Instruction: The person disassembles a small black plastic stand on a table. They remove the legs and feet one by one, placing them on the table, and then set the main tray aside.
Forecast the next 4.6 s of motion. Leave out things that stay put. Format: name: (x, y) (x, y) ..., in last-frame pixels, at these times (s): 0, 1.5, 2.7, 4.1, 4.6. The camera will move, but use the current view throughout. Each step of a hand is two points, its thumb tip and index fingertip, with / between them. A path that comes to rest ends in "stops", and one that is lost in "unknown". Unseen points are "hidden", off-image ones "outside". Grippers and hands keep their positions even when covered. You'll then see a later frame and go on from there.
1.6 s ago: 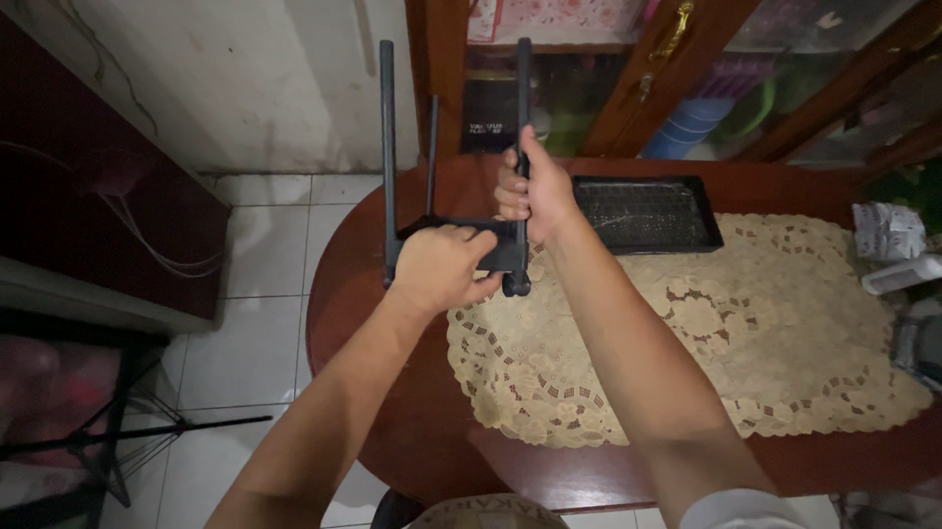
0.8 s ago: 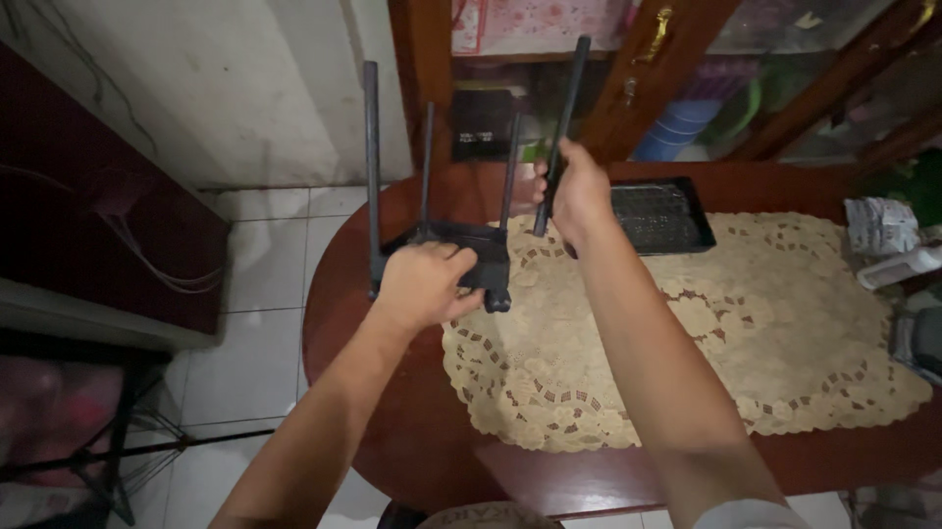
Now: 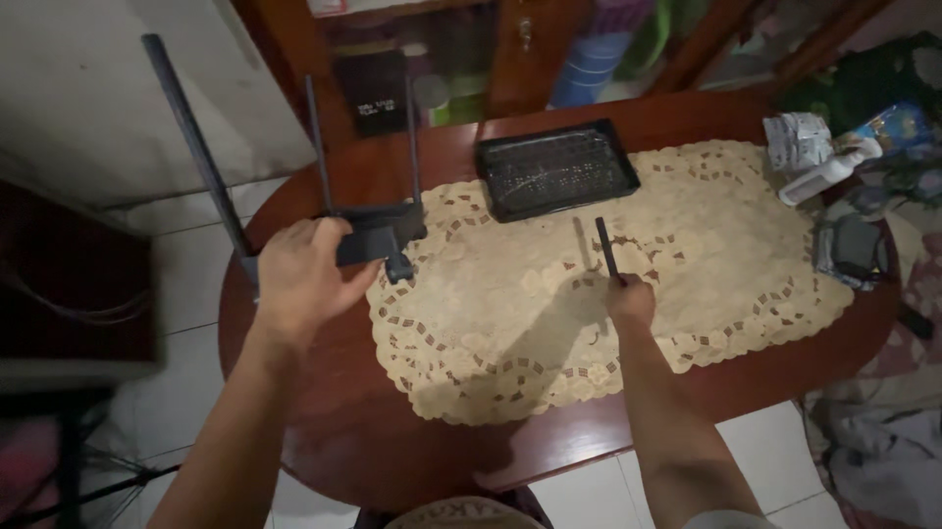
black plastic tray with wheels: (346, 242) (352, 233) (389, 239) (359, 272) (366, 274)
black plastic rod: (614, 273) (630, 285) stops
black plastic rod: (199, 147) (218, 132) (368, 124) (417, 151) (427, 159)
black plastic rod: (319, 144) (305, 144) (252, 150) (232, 187) (249, 183)
black plastic rod: (414, 140) (400, 134) (348, 151) (315, 186) (330, 187)
left hand: (375, 260)/(343, 235) (388, 257)/(355, 217) (352, 263)/(356, 236) (396, 299)/(403, 274) (401, 306)/(409, 279)
right hand: (613, 277)/(617, 275) (446, 267)/(439, 214) (477, 247)/(476, 207) (426, 146)/(412, 179) (433, 136)/(419, 178)

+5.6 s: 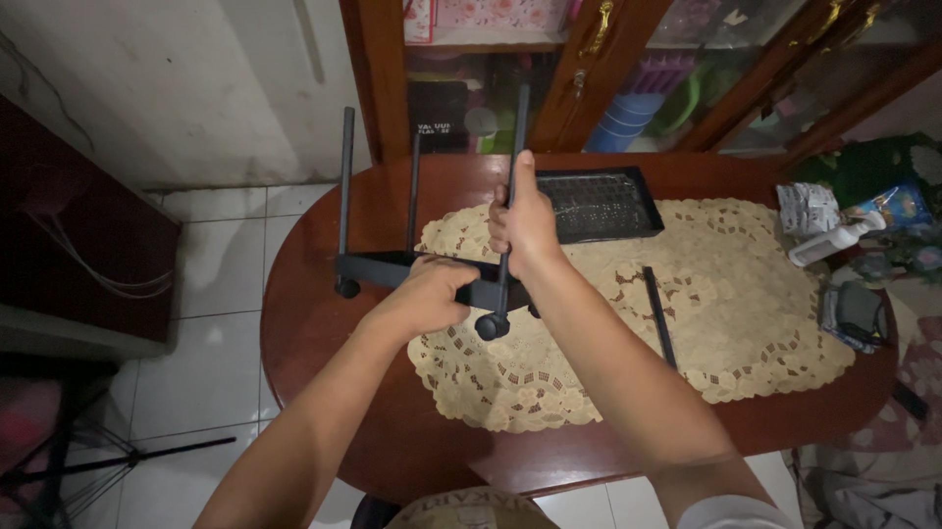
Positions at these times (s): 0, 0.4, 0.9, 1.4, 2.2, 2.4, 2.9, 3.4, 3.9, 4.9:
black plastic tray with wheels: (430, 276) (432, 279) (430, 278) (430, 278) (431, 275) (431, 278) (432, 278) (445, 285) (448, 280) (457, 277)
black plastic rod: (514, 184) (507, 185) (507, 182) (512, 171) (515, 167) (509, 171) (507, 170) (564, 134) (602, 273) (646, 314)
black plastic rod: (346, 181) (333, 186) (340, 183) (341, 183) (345, 179) (344, 180) (348, 183) (358, 175) (357, 178) (368, 176)
black plastic rod: (414, 191) (412, 192) (412, 193) (410, 194) (415, 192) (416, 193) (416, 195) (424, 199) (426, 195) (435, 193)
black caster wheel: (346, 287) (348, 294) (346, 290) (345, 291) (345, 283) (345, 286) (346, 287) (347, 282) (353, 283) (366, 282)
right hand: (527, 153)/(504, 198) (522, 151)/(508, 199) (520, 146)/(500, 192) (528, 141)/(509, 189) (532, 135)/(509, 182) (523, 134)/(504, 181) (511, 131)/(496, 167) (575, 106)/(557, 118) (599, 261)/(603, 260) (643, 323)/(654, 322)

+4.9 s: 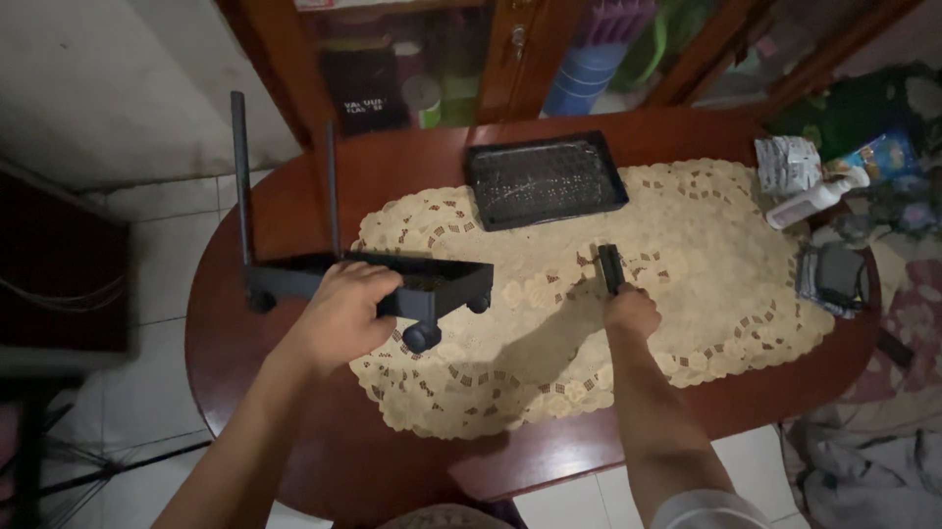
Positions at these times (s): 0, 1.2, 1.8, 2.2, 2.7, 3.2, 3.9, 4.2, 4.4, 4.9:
black plastic tray with wheels: (371, 282) (356, 273) (365, 278) (384, 275) (367, 258) (369, 253) (363, 271) stops
black plastic rod: (243, 178) (225, 175) (235, 177) (273, 168) (316, 120) (410, 150) (476, 209) (472, 203) (481, 206) (485, 210)
black plastic rod: (333, 188) (305, 184) (290, 178) (300, 180) (257, 113) (309, 99) (366, 116) (358, 118) (364, 119) (374, 125)
black caster wheel: (259, 301) (248, 300) (267, 295) (277, 293) hidden hidden hidden hidden hidden hidden
left hand: (388, 320)/(399, 290) (394, 302)/(408, 268) (327, 266)/(303, 223) (284, 254)/(282, 244) (283, 271)/(278, 233) (334, 284)/(324, 244) (393, 321)/(378, 257) (401, 318)/(378, 268) (405, 323)/(382, 277) (409, 327)/(393, 284)
right hand: (610, 296)/(622, 294) (449, 323)/(430, 257) (432, 308)/(446, 275) (457, 310)/(472, 278) (465, 297)/(472, 273) (460, 298)/(463, 271) (511, 239)/(480, 229) (493, 184)/(463, 179) (508, 172)/(475, 195) (538, 161)/(495, 212)

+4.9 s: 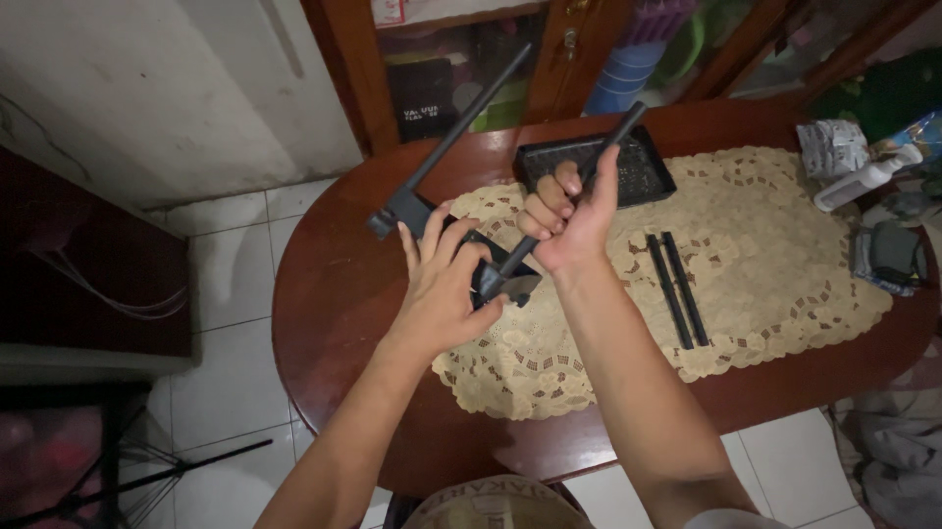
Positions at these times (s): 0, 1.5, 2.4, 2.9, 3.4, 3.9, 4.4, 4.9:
black plastic tray with wheels: (462, 250) (465, 249) (464, 246) (471, 248) (477, 252) (483, 247) (491, 253) (491, 257)
black plastic rod: (570, 193) (586, 196) (586, 198) (630, 173) (603, 203) (653, 283) (656, 284) (659, 289)
black plastic rod: (469, 118) (482, 117) (493, 114) (506, 122) (508, 124) (515, 120) (512, 122) (512, 127)
left hand: (498, 303)/(484, 263) (497, 305)/(487, 263) (506, 296)/(494, 259) (503, 302)/(489, 268) (506, 307)/(492, 272) (512, 301)/(498, 268) (504, 316)/(494, 275) (501, 318)/(496, 278)
right hand: (621, 145)/(579, 194) (614, 151)/(582, 200) (629, 170)/(592, 186) (683, 134)/(638, 168) (603, 200)/(601, 198) (649, 283)/(655, 279) (650, 292)/(661, 287) (655, 294)/(669, 292)

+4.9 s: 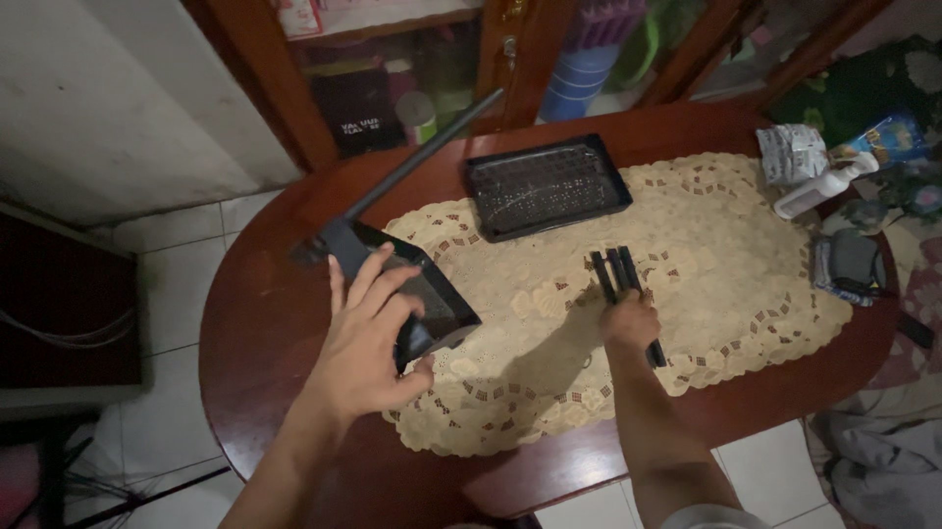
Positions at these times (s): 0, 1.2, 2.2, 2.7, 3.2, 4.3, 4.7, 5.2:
black plastic tray with wheels: (409, 297) (388, 294) (392, 296) (382, 307) (385, 306) (398, 300) stops
black plastic rod: (422, 156) (398, 156) (397, 160) (469, 133) (470, 175) (601, 301) (602, 306) (603, 316)
black caster wheel: hidden (380, 357) (386, 359) (358, 378) (363, 374) (374, 369) (370, 372) (365, 373)
left hand: (422, 363)/(414, 321) (346, 244)/(294, 202) (362, 239)/(340, 239) (338, 251)/(330, 250) (339, 245)/(325, 249) (348, 239)/(330, 247) (345, 240)/(323, 254) (336, 243)/(321, 253)
right hand: (615, 304)/(629, 301) (415, 138)/(408, 141) (431, 114)/(431, 151) (504, 92)/(494, 122) (496, 155)/(485, 159) (593, 296)/(613, 301) (599, 303)/(612, 300) (576, 304)/(585, 292)

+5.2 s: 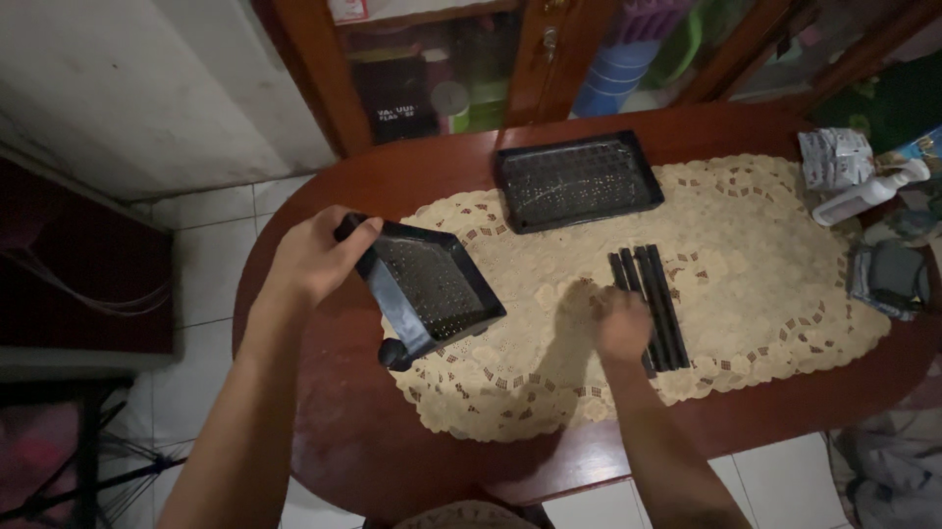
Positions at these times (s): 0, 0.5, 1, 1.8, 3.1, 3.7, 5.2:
black plastic tray with wheels: (427, 287) (423, 290) (400, 279) (388, 278) (379, 276) (342, 266) (378, 272)
black caster wheel: (393, 354) (408, 358) (426, 301) (452, 252) (427, 250) (432, 282) (598, 277)
left hand: (373, 224)/(357, 234) (359, 211)/(353, 241) (332, 235)/(310, 206) (395, 277)/(373, 244) (390, 262)/(364, 234) (324, 230)/(291, 214) (367, 249)/(335, 236)
right hand: (601, 304)/(612, 293) (449, 355)/(463, 310) (463, 307)/(457, 255) (421, 249)/(442, 234) (402, 245)/(413, 243) (420, 284)/(435, 268) (585, 282)/(605, 276)

